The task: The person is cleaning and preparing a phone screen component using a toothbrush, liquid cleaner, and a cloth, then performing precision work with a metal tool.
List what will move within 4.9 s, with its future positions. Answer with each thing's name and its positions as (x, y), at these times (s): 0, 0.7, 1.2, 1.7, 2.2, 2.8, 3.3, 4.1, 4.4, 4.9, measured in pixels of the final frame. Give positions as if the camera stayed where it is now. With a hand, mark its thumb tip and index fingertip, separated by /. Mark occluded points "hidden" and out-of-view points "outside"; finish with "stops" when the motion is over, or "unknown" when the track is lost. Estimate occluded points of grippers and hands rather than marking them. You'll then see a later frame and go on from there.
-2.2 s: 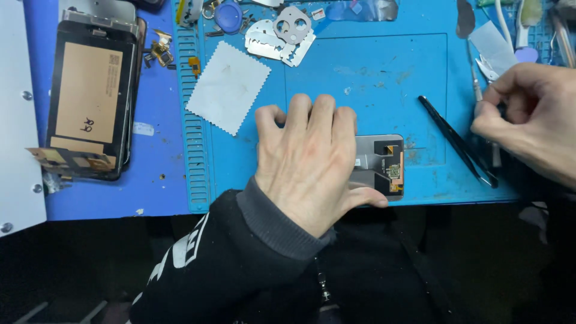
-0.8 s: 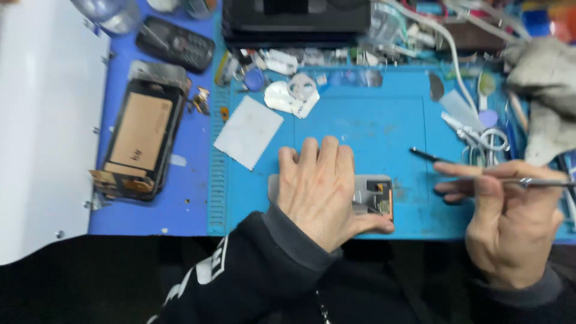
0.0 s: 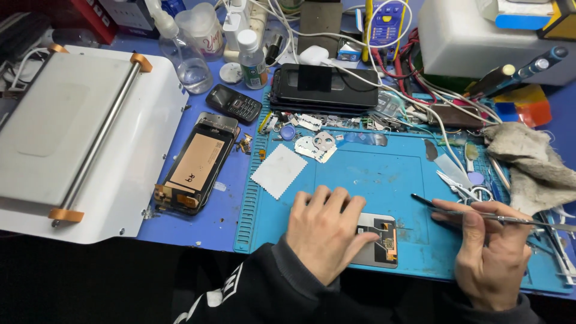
phone screen panel with flex cable: (362, 238) (349, 235) (345, 242) (343, 246) (341, 241) (344, 254) stops
silver metal scalpel tool: (506, 219) (511, 215) (472, 217) (467, 231) (466, 233) (472, 255) (450, 257) (448, 260) (448, 259) (455, 263)
left hand: (375, 242)/(352, 208) (349, 245)/(315, 193) (343, 255)/(321, 220) (346, 256)/(325, 225) (351, 262)/(329, 214) (386, 267)/(389, 249) (378, 254)/(379, 241) stops
right hand: (470, 207)/(484, 206) (468, 205)/(482, 200) (466, 218)/(470, 212) (473, 229)/(458, 230) (453, 224)/(454, 225) (449, 246)/(459, 242) (427, 244)/(435, 242) (421, 252)/(425, 243) (420, 251)/(423, 243) (443, 262)/(438, 243)

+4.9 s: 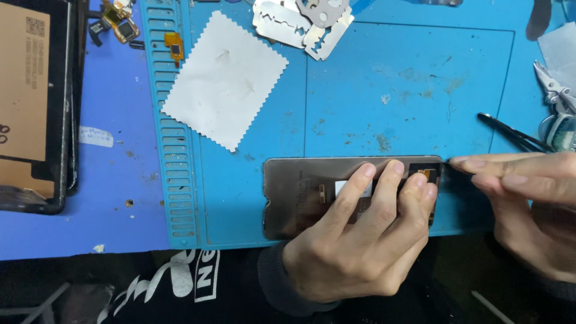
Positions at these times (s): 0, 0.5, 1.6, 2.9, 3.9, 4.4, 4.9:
silver metal scalpel tool: (527, 194) (524, 189) (528, 177) (543, 176) (537, 179) stops
left hand: (422, 209)/(423, 184) (420, 208)/(420, 187) (422, 217)/(426, 191) (422, 218)/(430, 192) (426, 219)/(430, 194) stops
right hand: (494, 181)/(514, 165) (475, 173)/(505, 164) (487, 167)/(495, 157) (479, 164)/(482, 164) (481, 168)/(481, 162) (479, 173)/(481, 161) (487, 172)/(470, 172)

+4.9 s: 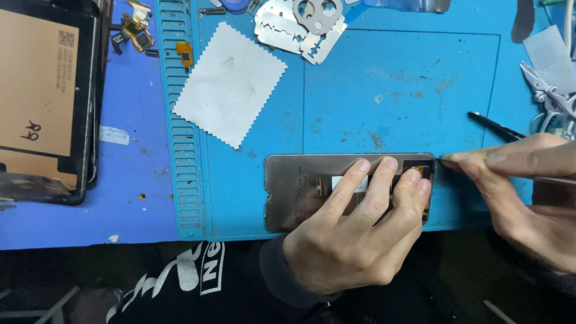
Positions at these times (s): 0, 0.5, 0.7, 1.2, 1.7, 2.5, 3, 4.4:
silver metal scalpel tool: (529, 176) (528, 174) (530, 173) (528, 171) (526, 168) (530, 168) (530, 166) (539, 156)
right hand: (483, 168)/(467, 168) (468, 160)/(470, 154) (475, 159)/(477, 153) (467, 155)/(479, 151) (467, 155)/(472, 154) (466, 157)/(471, 155) (468, 153)/(476, 155) (487, 142)/(494, 150)

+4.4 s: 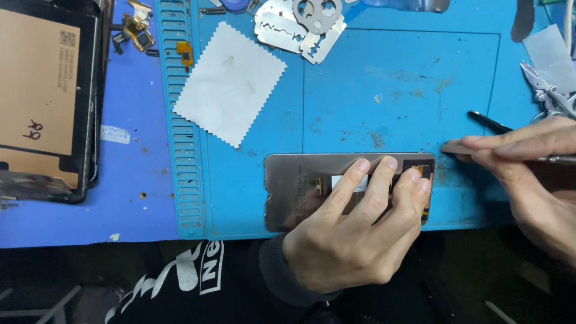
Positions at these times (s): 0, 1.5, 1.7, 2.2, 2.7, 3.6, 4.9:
silver metal scalpel tool: (536, 158) (516, 150) (523, 149) (490, 149) (504, 145) (479, 147) (491, 142)
left hand: (415, 209)/(422, 184) (415, 205)/(417, 183) (415, 205)/(416, 182) (412, 209)/(414, 182) (411, 209)/(412, 181) (366, 215)/(370, 194) (368, 212)/(372, 200)
right hand: (484, 143)/(491, 152) (469, 151)/(474, 154) (470, 147)/(480, 148) (449, 147)/(467, 139) (452, 152)/(451, 146) (423, 145)/(445, 139) (437, 145)/(436, 146)

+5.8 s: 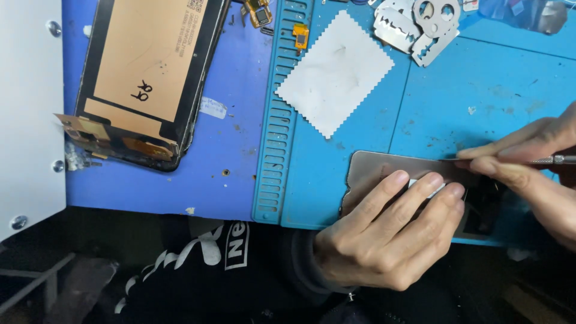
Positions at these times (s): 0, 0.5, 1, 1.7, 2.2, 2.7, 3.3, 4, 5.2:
phone screen panel with flex cable: (423, 195) (449, 204) (499, 207) (477, 205) (469, 199) (464, 197) (467, 198) (469, 197) (476, 198)
silver metal scalpel tool: (536, 160) (540, 172) (540, 176) outside (550, 158) (552, 160) (563, 167) (566, 163) outside
left hand: (441, 219)/(452, 202) (399, 231)/(396, 194) (446, 244)/(442, 207) (462, 222)/(473, 212) (463, 216)/(461, 208) (455, 218)/(454, 206) (455, 215)/(456, 207) (454, 209)/(466, 205) (461, 215)/(475, 204)
right hand: (483, 163)/(475, 159) (494, 170)/(484, 170) (503, 172)/(491, 169) (521, 168)/(533, 170) (501, 154)/(533, 150) (489, 153)/(516, 151) (496, 159)/(524, 157) (507, 158)/(536, 156) (519, 180)/(511, 177)

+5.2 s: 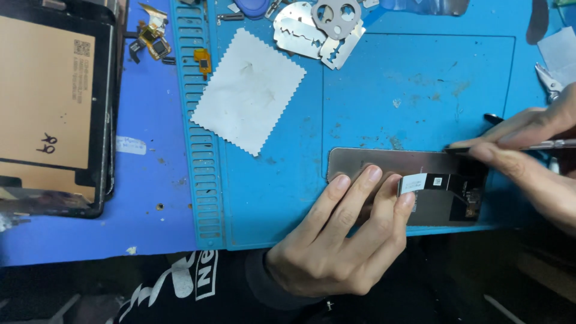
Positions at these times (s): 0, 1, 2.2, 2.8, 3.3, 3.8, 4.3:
phone screen panel with flex cable: (407, 187) (400, 185) (385, 180) stops
silver metal scalpel tool: (533, 146) (463, 134) (424, 131) (432, 130) (421, 130) (430, 132) (436, 131)
left hand: (396, 206)/(405, 194) (394, 212)/(391, 197) (381, 226)/(383, 196) (383, 228)/(383, 197) stops
right hand: (470, 154)/(464, 152) (416, 135)/(442, 132) (378, 136)/(402, 126) (381, 136)/(403, 130) (378, 135)/(401, 126) (381, 136)/(403, 129) (383, 133)/(407, 128)

